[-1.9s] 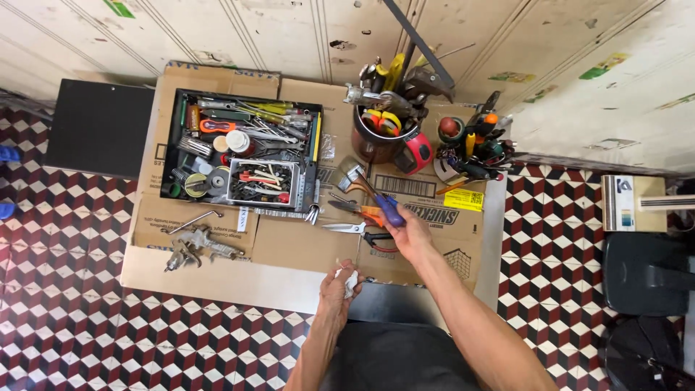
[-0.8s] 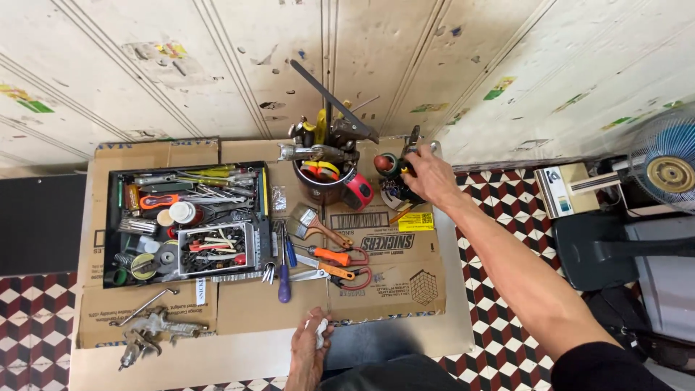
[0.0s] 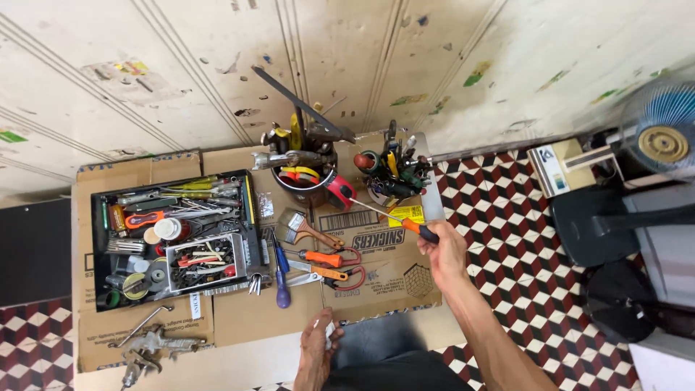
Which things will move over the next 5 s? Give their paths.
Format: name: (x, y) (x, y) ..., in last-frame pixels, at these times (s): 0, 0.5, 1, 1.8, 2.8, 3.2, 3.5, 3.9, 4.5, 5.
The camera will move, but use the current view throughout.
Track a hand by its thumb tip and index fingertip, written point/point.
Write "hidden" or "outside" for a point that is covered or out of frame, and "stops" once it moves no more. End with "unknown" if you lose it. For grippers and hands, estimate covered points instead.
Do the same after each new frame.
orange and black screwdriver: (410, 225) (327, 251) (309, 243) stops
small white cup of tools: (393, 176) (393, 176) (396, 180) (402, 179) (398, 260) (389, 263) stops
red-handled screwdriver: (363, 161) (363, 161) (363, 161) (363, 161) (363, 161) (361, 284) (363, 274) (323, 278) (238, 333) (193, 384)
green tape roll: (368, 163) (368, 163) (368, 163) (368, 163) (368, 163) (368, 163) (368, 163) (339, 278) (258, 323) (213, 368)
green tape roll: hidden hidden hidden hidden hidden hidden hidden hidden (330, 264) (320, 275)
crumpled white tissue: (329, 333) (325, 343) (323, 348) (327, 358) (334, 337) (325, 324) (319, 314) (307, 296) (252, 360) outside
left hand: (329, 311)/(331, 313) (324, 322)/(325, 323) (321, 328)/(324, 325) (321, 338)/(324, 334) (338, 324)/(337, 316) (372, 295)/(355, 260) (365, 289)/(362, 258) (330, 291)/(325, 272) (244, 338)/(243, 322) (189, 385)/(210, 364)
right hand: (434, 228)/(427, 227) (368, 245)/(367, 241) (409, 196)/(409, 191) (402, 196)/(397, 200) (410, 275)/(402, 274) (425, 319)/(446, 297) (410, 346)/(421, 328) (385, 325)/(379, 314) (338, 294)/(336, 290) (317, 291)/(321, 284)

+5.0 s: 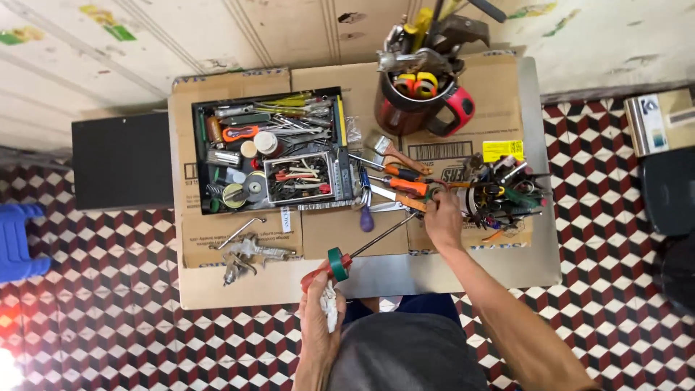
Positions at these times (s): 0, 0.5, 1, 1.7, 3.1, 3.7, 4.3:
red-handled screwdriver: (318, 276) (338, 258) (360, 252) (370, 260) (400, 255) (395, 227) (377, 195)
green tape roll: (338, 264) (357, 252) (382, 246) (378, 258) (313, 239) (340, 218) (337, 207)
green tape roll: (434, 194) (431, 217) (394, 243) (385, 257) (324, 241) (352, 222) (349, 212)
crumpled white tissue: (329, 307) (345, 290) (369, 290) (368, 304) hidden hidden hidden
left hand: (320, 274)/(331, 261) (338, 259)/(351, 260) (366, 258)/(374, 239) (375, 271)/(368, 240) (329, 232)/(322, 241) (350, 229)/(335, 223) (403, 237)/(407, 254)
right hand: (429, 210)/(430, 204) (443, 225)/(434, 220) (409, 248)/(409, 228) (399, 255)/(391, 247) (420, 211)/(415, 218) (390, 206)/(397, 207) (462, 254)/(458, 247)

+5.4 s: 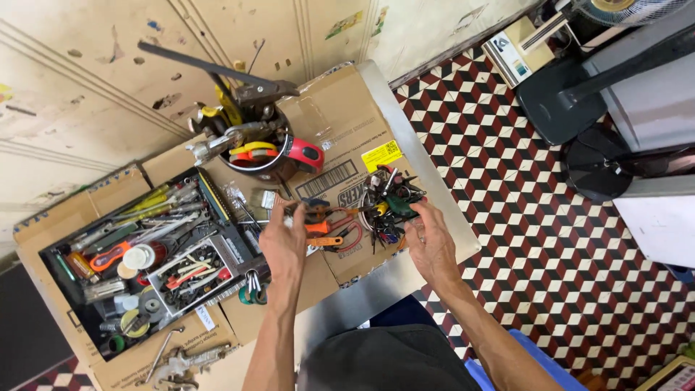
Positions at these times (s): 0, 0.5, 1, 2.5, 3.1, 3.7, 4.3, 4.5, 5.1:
crumpled white tissue: hidden hidden hidden hidden (288, 245) (354, 201) (300, 224) (294, 242) (275, 303)
blue-handled pliers: (307, 205) (241, 213) stops
yellow and black handled tool: hidden hidden (398, 212) (299, 228) stops
dark green handled tool: (401, 205) (401, 205) (401, 205) (401, 205) (401, 205) (403, 203) (402, 265) (348, 263) (315, 275)
long thin metal rod tool: hidden hidden hidden hidden hidden (381, 187) (338, 203) (321, 209) (326, 253)
left hand: (300, 207)/(293, 201) (362, 222)/(359, 211) (363, 219)/(356, 214) (372, 240)/(365, 234) (295, 242)/(283, 229) (372, 193)/(368, 184) (315, 203)/(313, 208) (280, 220)/(283, 226) (261, 256)/(270, 247)
right hand: (405, 227)/(410, 207) (377, 224)/(374, 206) (407, 224)/(415, 217) (424, 241)/(425, 228) (418, 233)/(420, 219) (424, 211)/(428, 199) (425, 270)/(421, 263) (370, 263)/(363, 263) (389, 262)/(376, 247)

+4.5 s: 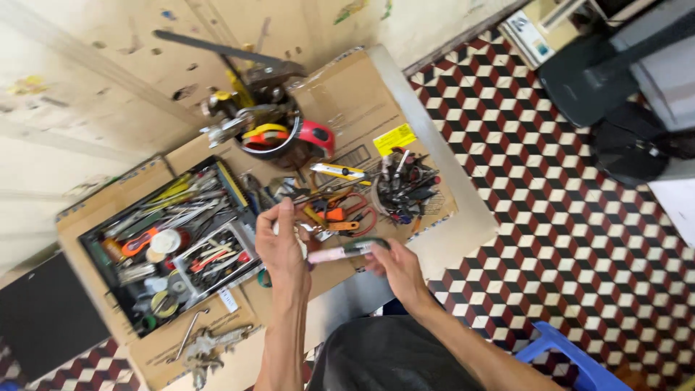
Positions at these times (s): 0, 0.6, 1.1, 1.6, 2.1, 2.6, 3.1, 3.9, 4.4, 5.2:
crumpled white tissue: (300, 225) (282, 283) (271, 321) (266, 366) outside (290, 386) (341, 348) (345, 336) (364, 343) (371, 343)
dark green handled tool: (356, 249) (326, 260) stops
long thin metal rod tool: (326, 192) (330, 233) (320, 262) (290, 286) (274, 312) (284, 316) (312, 289) (300, 286) (298, 289) (292, 262)
left hand: (285, 203)/(289, 210) (267, 238)/(276, 229) (239, 279)/(247, 256) (209, 350)/(232, 307) (200, 385)/(215, 343) (244, 357)/(248, 329) (307, 313)/(316, 289) (312, 300)/(319, 273) (338, 302)/(341, 279) (355, 296)/(360, 279)
right hand: (377, 246)/(370, 247) (393, 241)/(381, 227) (398, 253)/(382, 261) (362, 245)/(350, 250) (340, 268)/(328, 270) (344, 280)/(330, 272) (362, 273)/(349, 265) (374, 279)/(358, 277) (377, 281)/(366, 290) (378, 278)/(378, 296)

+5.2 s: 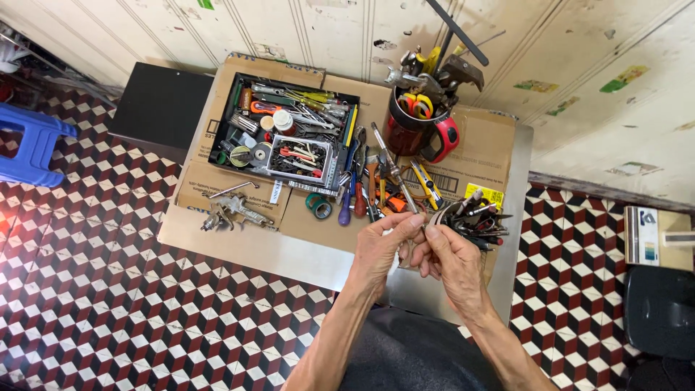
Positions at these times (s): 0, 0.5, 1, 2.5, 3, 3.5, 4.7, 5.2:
crumpled white tissue: (393, 261) (336, 212) (336, 221) (341, 231) (338, 229) (336, 232) (349, 234) (365, 237)
long thin metal rod tool: (395, 169) (382, 196) (384, 195) (379, 195) (388, 194) (388, 194) (392, 196) (381, 193)
left hand: (416, 219)/(422, 220) (339, 164)/(348, 152) (332, 172)/(354, 175) (349, 185)/(352, 173) (337, 182)/(348, 174) (334, 184)/(343, 177) (350, 184)/(360, 189) (381, 195)/(381, 182)
right hand: (434, 230)/(418, 245) (431, 236)/(419, 252) (442, 217)/(425, 233) (434, 223)/(430, 215) (449, 215)/(445, 205) (449, 212)/(444, 203) (455, 208)/(439, 225) (444, 213)/(429, 228)

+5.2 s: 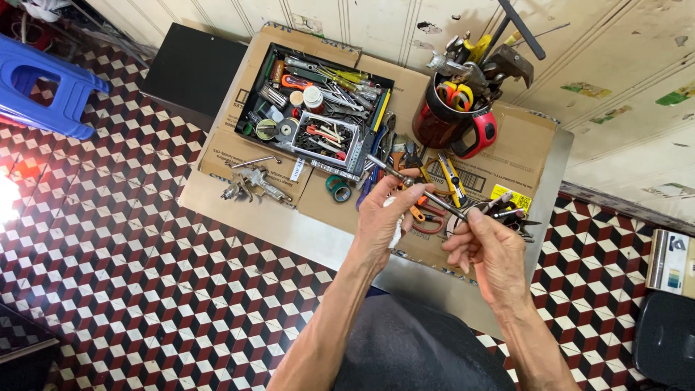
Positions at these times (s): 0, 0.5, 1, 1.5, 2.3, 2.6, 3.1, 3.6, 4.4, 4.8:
crumpled white tissue: (394, 229) (409, 238) (404, 235) (402, 240) (399, 245) (400, 242) (384, 257) (375, 265) (376, 269) (408, 250)
long thin metal rod tool: (416, 187) (422, 172) (416, 192) (477, 243) (523, 213) hidden hidden hidden hidden hidden
slim black and red screwdriver: hidden hidden hidden hidden hidden hidden hidden (510, 226) (522, 227) (557, 238)
left hand: (417, 188)/(418, 175) (428, 188)/(436, 181) (420, 191)/(426, 192) (457, 247)/(459, 237) (410, 225)/(402, 216) (408, 232)/(404, 225) (391, 239)/(393, 239) (382, 246)/(386, 248) (381, 251)/(385, 252) (404, 229)/(418, 234)
right hand: (479, 216)/(460, 229) (460, 225)/(437, 236) (449, 234)/(429, 228) (484, 258)/(485, 242) (506, 216)/(511, 205) (524, 211)/(534, 197) (512, 219)/(513, 207) (526, 217)/(525, 214) (534, 227)/(537, 227) (588, 251)/(582, 240)

